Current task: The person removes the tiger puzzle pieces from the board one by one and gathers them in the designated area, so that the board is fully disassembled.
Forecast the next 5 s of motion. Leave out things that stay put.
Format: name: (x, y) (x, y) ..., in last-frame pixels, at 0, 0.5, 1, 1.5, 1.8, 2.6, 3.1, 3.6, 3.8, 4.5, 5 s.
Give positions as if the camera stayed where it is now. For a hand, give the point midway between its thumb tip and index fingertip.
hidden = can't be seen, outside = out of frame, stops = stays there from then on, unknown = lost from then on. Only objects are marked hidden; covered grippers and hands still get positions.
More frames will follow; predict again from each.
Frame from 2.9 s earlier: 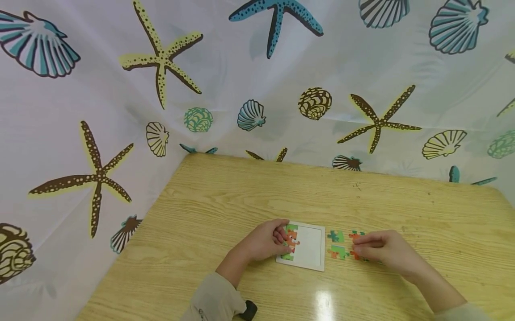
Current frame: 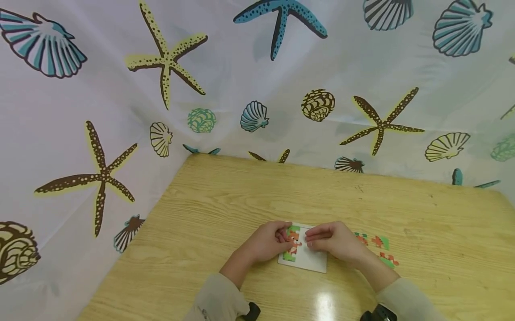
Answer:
orange and green puzzle piece: (295, 231) (295, 231) (295, 231) (294, 230) (294, 230) (297, 229) (303, 230) (309, 231) (309, 234) (313, 240) (315, 244)
right hand: (288, 230) (284, 228) (282, 227) (282, 222) (282, 221) (284, 218) (289, 221) (293, 222) (292, 224) (296, 229) (297, 233)

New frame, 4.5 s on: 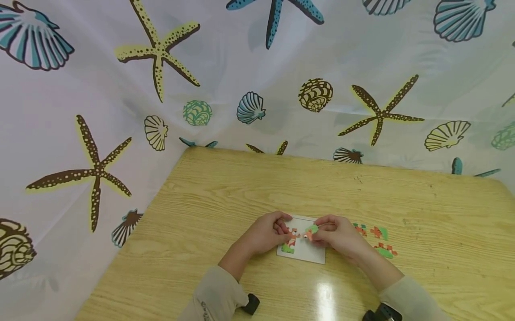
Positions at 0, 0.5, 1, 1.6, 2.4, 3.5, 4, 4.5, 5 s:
orange and green puzzle piece: (311, 232) (313, 236) (316, 237) (319, 240) (325, 243) (337, 251) (338, 255) (338, 261) (338, 262)
right hand: (294, 221) (295, 226) (297, 226) (299, 228) (306, 232) (318, 239) (318, 243) (317, 248) (317, 248)

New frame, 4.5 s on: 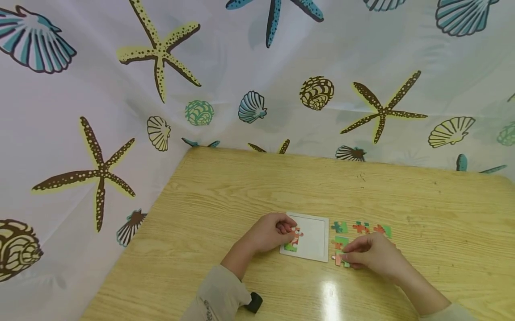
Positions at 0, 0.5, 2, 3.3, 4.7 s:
right hand: (320, 246) (319, 246) (305, 232) (287, 227) (282, 227)

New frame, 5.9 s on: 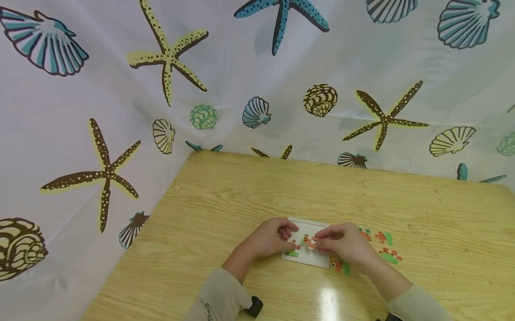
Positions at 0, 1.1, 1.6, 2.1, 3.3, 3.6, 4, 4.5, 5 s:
orange and white puzzle piece: (309, 242) (333, 247) (343, 255) (351, 261) (367, 268) stops
right hand: (296, 231) (317, 236) (325, 243) (332, 249) (348, 255) (349, 255) (346, 249) (329, 245) (319, 243)

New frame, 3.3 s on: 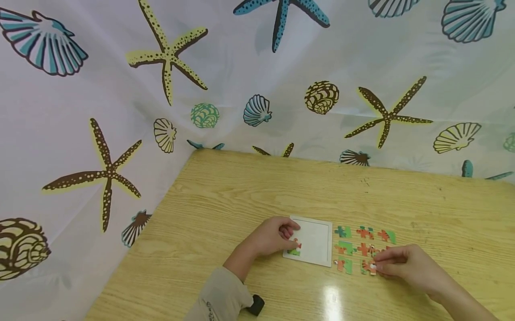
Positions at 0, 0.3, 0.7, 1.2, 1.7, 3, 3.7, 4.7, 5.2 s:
right hand: (350, 254) (351, 253) (348, 248) (331, 243) (321, 241) (294, 234) (285, 235) stops

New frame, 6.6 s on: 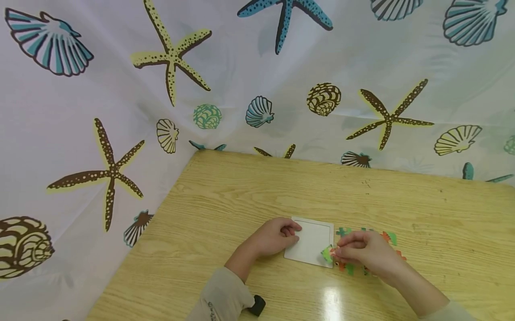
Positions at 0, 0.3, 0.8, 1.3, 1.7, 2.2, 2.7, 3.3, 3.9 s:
mostly green corner puzzle piece: (329, 254) (336, 255) (353, 259) (359, 261) (364, 261) (378, 262) (386, 267) (390, 269) (392, 271)
right hand: (315, 239) (321, 239) (335, 244) (340, 247) (345, 247) (358, 249) (364, 254) (368, 255) (370, 258)

